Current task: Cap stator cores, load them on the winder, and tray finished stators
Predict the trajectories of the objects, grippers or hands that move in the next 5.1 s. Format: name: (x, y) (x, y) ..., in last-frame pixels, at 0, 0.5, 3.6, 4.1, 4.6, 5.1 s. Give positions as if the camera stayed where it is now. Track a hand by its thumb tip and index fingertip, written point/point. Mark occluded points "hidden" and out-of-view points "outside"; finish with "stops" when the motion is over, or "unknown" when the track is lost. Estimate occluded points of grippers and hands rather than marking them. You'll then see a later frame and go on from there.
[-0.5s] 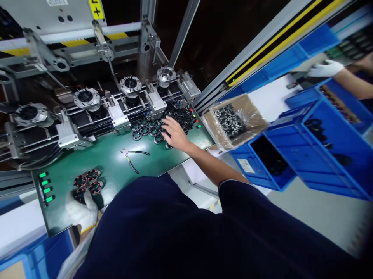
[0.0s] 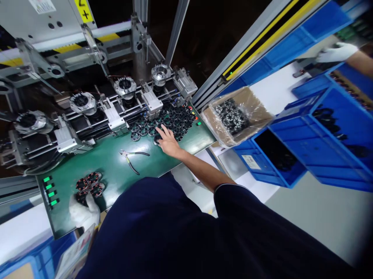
black-capped stator core: (159, 136) (166, 64) hidden (158, 72) stops
copper-wound stator: (82, 196) (82, 196) (82, 196) (82, 196) (82, 196) (80, 203)
right hand: (158, 146)/(157, 147) (163, 69)/(162, 69) unknown

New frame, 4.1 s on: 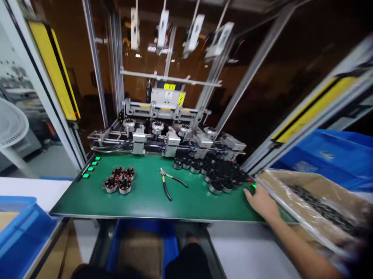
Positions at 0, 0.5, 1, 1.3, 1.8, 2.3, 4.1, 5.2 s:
copper-wound stator: (129, 174) (129, 174) (129, 174) (129, 174) (129, 174) (129, 174) (137, 171) (139, 168)
copper-wound stator: (111, 184) (111, 184) (101, 187) (96, 192) (96, 196) (99, 199) (99, 202) (99, 202)
right hand: (247, 187)/(250, 184) (226, 182)/(230, 175) (117, 199)/(116, 184) (114, 194)/(112, 185) (95, 201)/(98, 206) (127, 216)/(124, 214) (136, 173)/(131, 173) (138, 175)/(139, 178)

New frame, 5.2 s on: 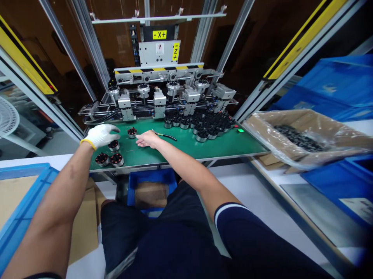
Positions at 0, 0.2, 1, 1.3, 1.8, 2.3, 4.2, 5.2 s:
yellow and black cutting pliers: (160, 136) (160, 136) (157, 139) (158, 139) (165, 194) (154, 205) (158, 213) (145, 217)
copper-wound stator: (132, 133) (133, 134) (137, 141) (124, 147) (110, 189) (112, 194) hidden hidden
copper-wound stator: (102, 160) (102, 160) (102, 160) (102, 160) (102, 160) (102, 160) hidden (98, 206)
left hand: (120, 138)/(119, 135) (130, 143)/(131, 143) (138, 147)/(140, 136) (130, 150)/(127, 133) (121, 189)/(108, 170) (123, 192)/(117, 178) unknown
right hand: (133, 138)/(134, 141) (129, 133)/(130, 136) (156, 149)/(155, 143) (156, 146)/(159, 136) (163, 215)/(157, 191) (158, 229)/(144, 198) (155, 229)/(148, 208) (151, 246)/(136, 206)

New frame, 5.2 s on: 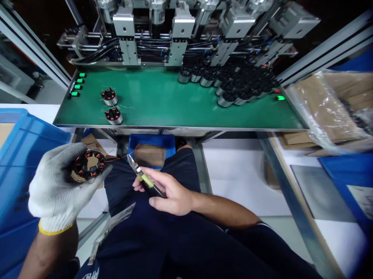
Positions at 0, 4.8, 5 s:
yellow and black cutting pliers: (144, 178) (148, 174) (159, 173)
right hand: (149, 206)/(134, 168) (149, 193)/(139, 168) (158, 192)/(150, 166)

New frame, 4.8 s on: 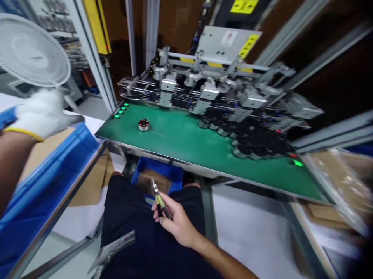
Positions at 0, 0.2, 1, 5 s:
yellow and black cutting pliers: (160, 201) (170, 204) (162, 203) hidden
copper-wound stator: (143, 124) (146, 124) (141, 175) hidden
right hand: (158, 222)/(152, 192) (166, 225)/(163, 194) (160, 230)/(156, 191) outside

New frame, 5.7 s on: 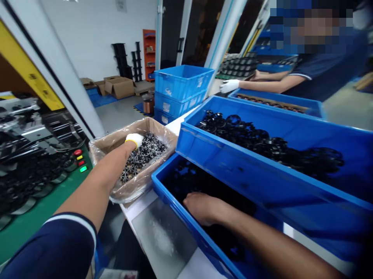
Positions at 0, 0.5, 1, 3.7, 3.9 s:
steel stator core: hidden (107, 209) outside (156, 229) (130, 223)
black plastic end cap: hidden hidden outside (156, 225) (130, 231)
left hand: (146, 144)/(144, 140) (96, 223)/(112, 184) outside/(99, 225) (159, 234)/(160, 218) (128, 224)/(136, 207)
right hand: (197, 217)/(191, 217) (182, 188)/(183, 189) outside (161, 169)/(174, 163) (111, 271)/(103, 254)

